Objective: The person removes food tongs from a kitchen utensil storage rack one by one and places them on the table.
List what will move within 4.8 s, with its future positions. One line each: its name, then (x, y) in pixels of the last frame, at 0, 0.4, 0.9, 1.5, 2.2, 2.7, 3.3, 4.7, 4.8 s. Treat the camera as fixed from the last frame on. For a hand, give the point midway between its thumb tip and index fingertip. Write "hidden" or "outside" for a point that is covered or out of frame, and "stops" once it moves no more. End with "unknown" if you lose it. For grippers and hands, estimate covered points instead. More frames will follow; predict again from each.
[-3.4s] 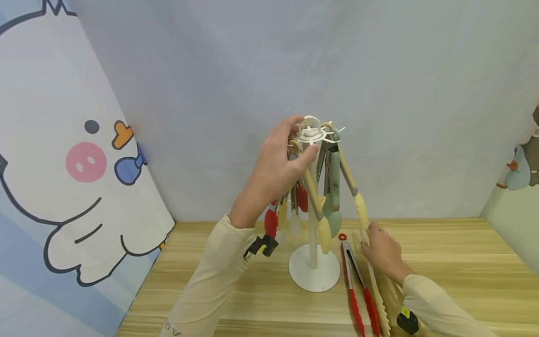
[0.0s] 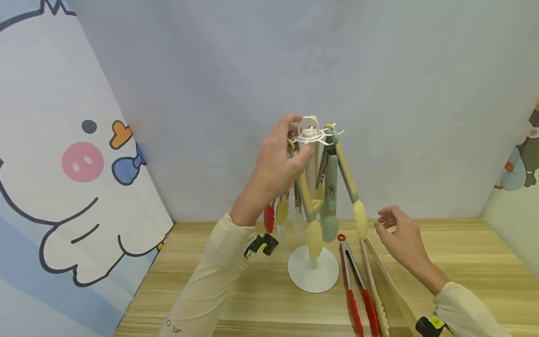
left hand: (301, 135) (301, 135) (300, 134) (300, 134) (300, 133) (301, 133) (301, 131) (313, 143) (313, 144)
right hand: (368, 216) (372, 213) (371, 206) (369, 202) (355, 198) (335, 196) (324, 193) (315, 197) (316, 198)

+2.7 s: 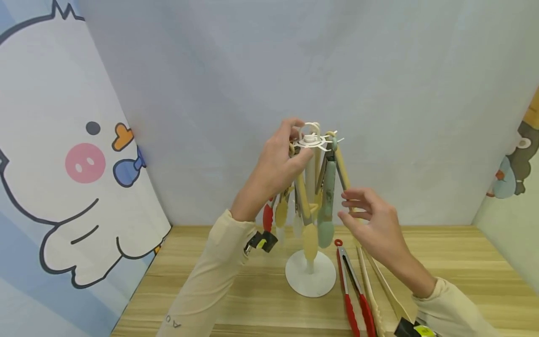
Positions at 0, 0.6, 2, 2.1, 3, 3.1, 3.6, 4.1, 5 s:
mint green silicone tongs: (328, 194) (328, 194) (324, 199) (324, 200) (328, 204) (330, 203) (331, 203) (337, 193) (343, 219)
white rotating utensil rack: (311, 214) (309, 215) (309, 215) (309, 215) (310, 215) (311, 214) (309, 214) (316, 202) (303, 225)
left hand: (302, 139) (302, 137) (314, 149) (314, 149) (312, 151) (313, 150) (311, 150) (316, 144) (307, 157)
right hand: (334, 201) (323, 198) (315, 202) (315, 202) (320, 206) (321, 206) (323, 205) (329, 194) (331, 218)

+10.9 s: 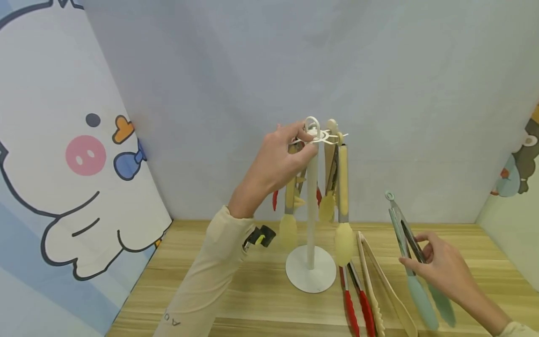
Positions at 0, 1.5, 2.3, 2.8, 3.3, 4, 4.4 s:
mint green silicone tongs: (411, 257) (410, 276) (408, 277) (405, 278) (402, 277) (406, 279) (406, 279)
right hand: (394, 244) (396, 265) (394, 266) (392, 269) (389, 270) (393, 246) (386, 229)

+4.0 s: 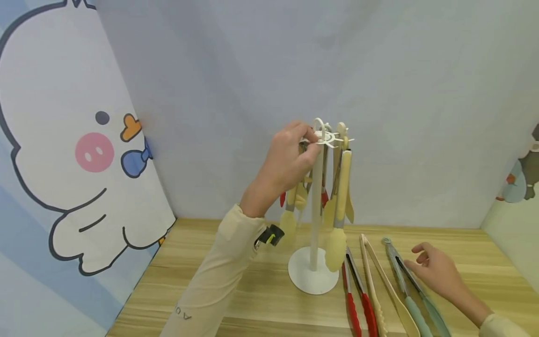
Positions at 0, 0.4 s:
right hand: (397, 252) (389, 235)

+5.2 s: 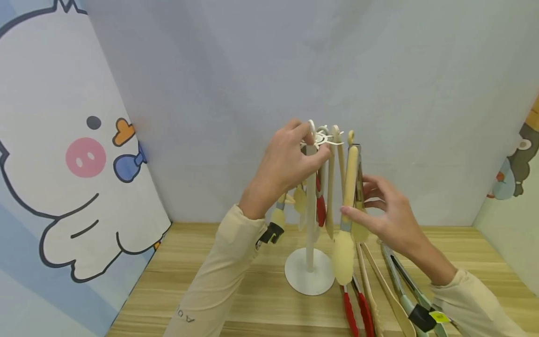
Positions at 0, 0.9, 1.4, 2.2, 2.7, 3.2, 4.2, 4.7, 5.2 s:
yellow silicone and steel tongs: (351, 205) (369, 206) (377, 209) (392, 213) (402, 217) (408, 221) (416, 227) (421, 232) (426, 236)
right hand: (342, 192) (358, 194) (365, 197) (380, 200) (387, 204) (394, 208) (401, 212) (407, 215) (413, 220)

